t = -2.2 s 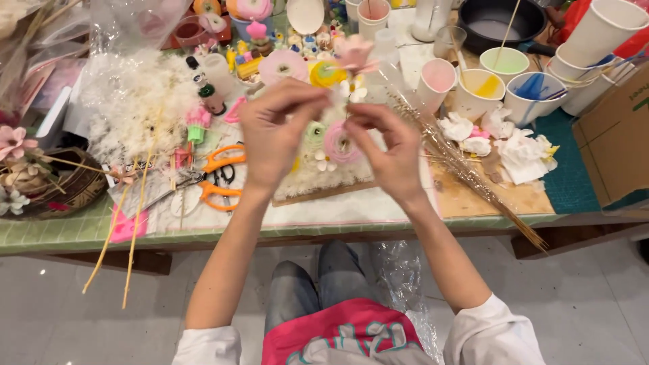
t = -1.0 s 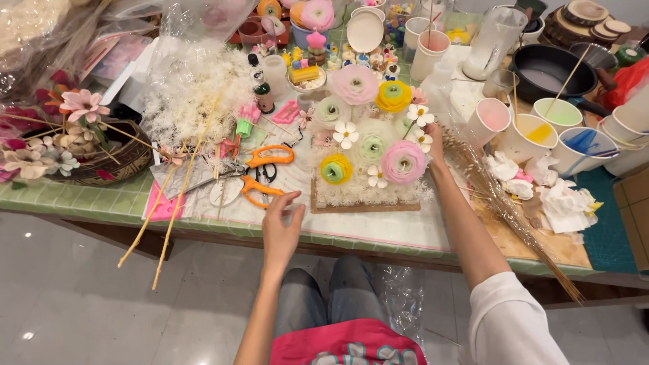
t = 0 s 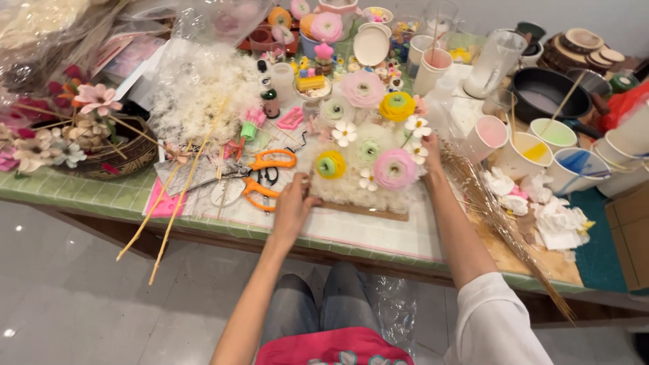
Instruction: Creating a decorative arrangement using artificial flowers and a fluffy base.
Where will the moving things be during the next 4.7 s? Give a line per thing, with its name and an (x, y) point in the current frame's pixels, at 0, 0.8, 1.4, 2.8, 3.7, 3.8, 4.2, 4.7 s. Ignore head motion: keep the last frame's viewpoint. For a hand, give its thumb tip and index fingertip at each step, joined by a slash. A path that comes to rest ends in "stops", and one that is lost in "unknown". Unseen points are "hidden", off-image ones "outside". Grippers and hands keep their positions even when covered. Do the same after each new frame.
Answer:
pale pink artificial flower on a short stem: (420, 104) (413, 149) (449, 121) (408, 131) (421, 131) stops
flower arrangement on a fluffy square wooden base: (365, 154) (353, 159) (365, 164) stops
left hand: (319, 200)/(307, 177) (279, 173)/(271, 147) (263, 173)/(258, 161) (286, 180)/(285, 168) (418, 132)/(417, 116) (412, 129)/(414, 111) (398, 135)/(406, 119) (396, 131)/(409, 124)
right hand: (413, 135)/(412, 127) (410, 170)/(407, 167) (420, 144)/(421, 139) (402, 162)/(397, 147) (403, 163)/(401, 155) (404, 163)/(402, 155) (407, 164)/(402, 154) (410, 172)/(404, 155)

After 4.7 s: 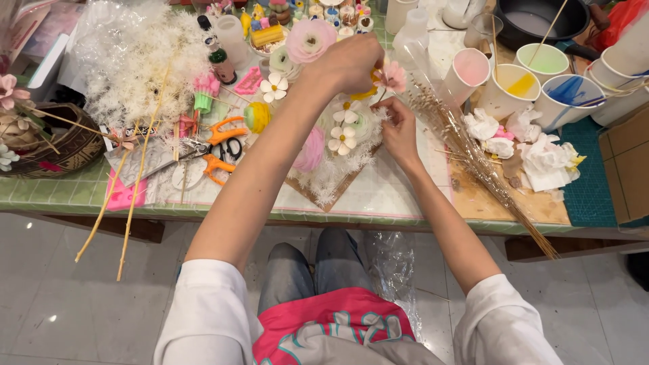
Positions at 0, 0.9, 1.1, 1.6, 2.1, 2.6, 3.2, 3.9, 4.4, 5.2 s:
pale pink artificial flower on a short stem: (392, 77) (389, 80) (389, 83) (386, 85) (393, 85) (382, 84) (383, 87) (381, 91) (379, 93) (378, 96)
left hand: (360, 82)/(375, 71) (359, 79)/(378, 51) (360, 77)/(379, 50) (359, 79)/(372, 61) (359, 79)/(367, 75) (362, 81)/(367, 72) (366, 85)/(367, 73) (365, 80)/(369, 71) (369, 81)/(367, 70) (361, 72)/(368, 64)

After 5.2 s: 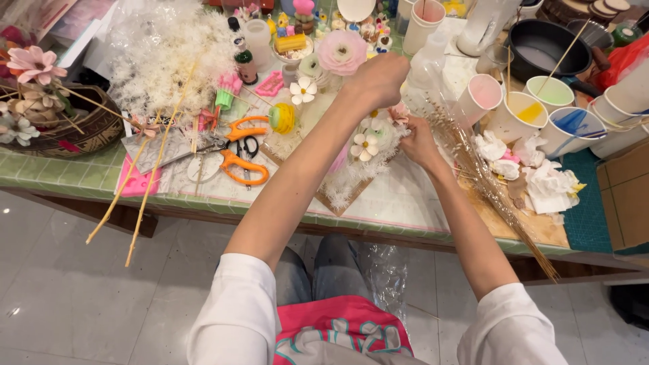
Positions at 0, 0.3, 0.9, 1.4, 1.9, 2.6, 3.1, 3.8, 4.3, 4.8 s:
flower arrangement on a fluffy square wooden base: (345, 141) (345, 141) (345, 141) (345, 141) (345, 141) (348, 144) (354, 140) (350, 128) (347, 134) (344, 135)
left hand: (386, 87)/(393, 81) (386, 88)/(390, 85) (394, 81)/(409, 68) (368, 130)/(380, 100) (248, 163)/(234, 128) (280, 195)/(265, 161) (281, 195)/(268, 167) (276, 105)/(275, 94) (268, 96)/(287, 81) (258, 103)/(287, 84)
right hand: (393, 133)/(388, 121) (404, 132)/(392, 120) (403, 135)/(396, 121) (408, 140)/(402, 132) (413, 163)/(404, 156) (442, 123)/(435, 124) (447, 92)/(412, 92) (435, 108)/(416, 100) (422, 109)/(395, 114) (444, 113)/(441, 102)

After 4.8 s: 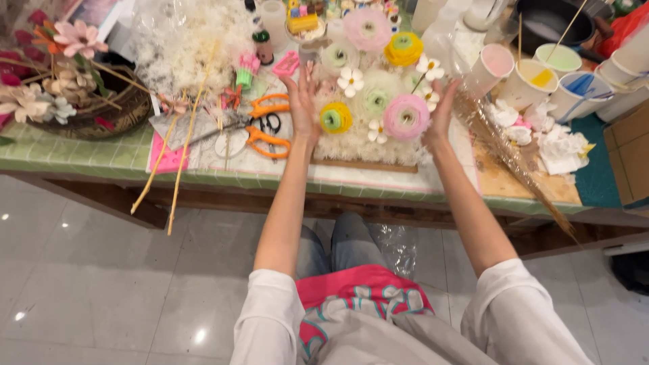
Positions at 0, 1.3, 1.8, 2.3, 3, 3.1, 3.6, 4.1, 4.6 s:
left hand: (282, 81)/(305, 64) (279, 117)/(288, 101) (292, 130)/(298, 118) (306, 140)/(305, 127) (307, 141)/(305, 128) (307, 142)/(306, 126) (306, 143)/(305, 128) (304, 143)/(303, 128) (288, 155)/(279, 137)
right hand: (458, 87)/(451, 80) (447, 110)/(435, 105) (430, 118)/(426, 114) (411, 164)/(417, 153) (409, 155)/(408, 155) (410, 151)/(408, 153) (404, 144)/(397, 131) (401, 134)/(405, 132) (439, 156)/(437, 149)

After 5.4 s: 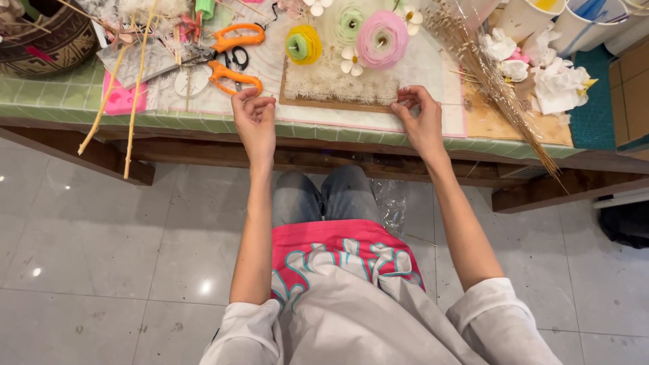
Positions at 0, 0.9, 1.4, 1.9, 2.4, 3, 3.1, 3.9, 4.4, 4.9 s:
left hand: (271, 104)/(255, 90) (274, 105)/(260, 91) (275, 104)/(262, 91) (278, 105)/(265, 91) (279, 104)/(268, 90) (277, 103)/(266, 90) (277, 101)/(266, 88) (301, 103)/(281, 70) (301, 99)/(278, 70) (297, 101)/(275, 72)
right hand: (391, 106)/(398, 95) (391, 104)/(398, 97) (392, 105)/(400, 96) (392, 104)/(402, 95) (394, 105)/(404, 94) (390, 106)/(402, 97) (391, 106)/(403, 99) (395, 110)/(406, 109) (391, 112)/(405, 98) (400, 110)/(404, 102)

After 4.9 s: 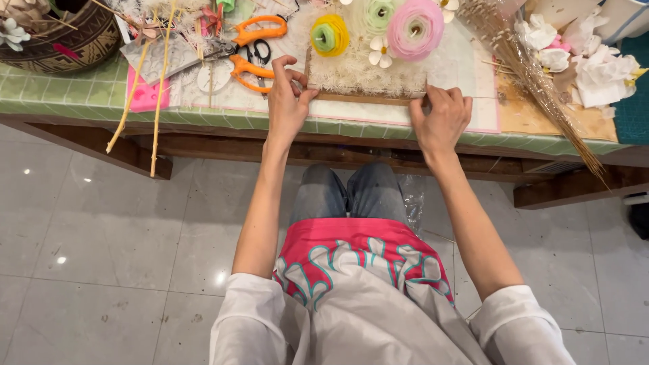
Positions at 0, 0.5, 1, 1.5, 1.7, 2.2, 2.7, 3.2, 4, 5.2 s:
flower arrangement on a fluffy square wooden base: (371, 38) (373, 38) (372, 38) (375, 37) (378, 42) (379, 43) (394, 44) (375, 43) stops
left hand: (315, 91)/(293, 61) (316, 91)/(295, 61) (317, 91)/(293, 60) (317, 104)/(297, 72) (321, 100)/(295, 70) (327, 99)/(304, 80) (308, 92)/(291, 74) (315, 89)/(304, 73) (305, 94)/(311, 82) (309, 99)/(311, 93)
right hand: (422, 100)/(427, 91) (419, 99)/(428, 89) (411, 104)/(425, 91) (448, 89)/(439, 83) (459, 96)/(452, 94) (460, 95)/(455, 95) (458, 94)/(452, 88) (456, 93)/(450, 89) (453, 93)/(448, 89) (450, 93)/(450, 90)

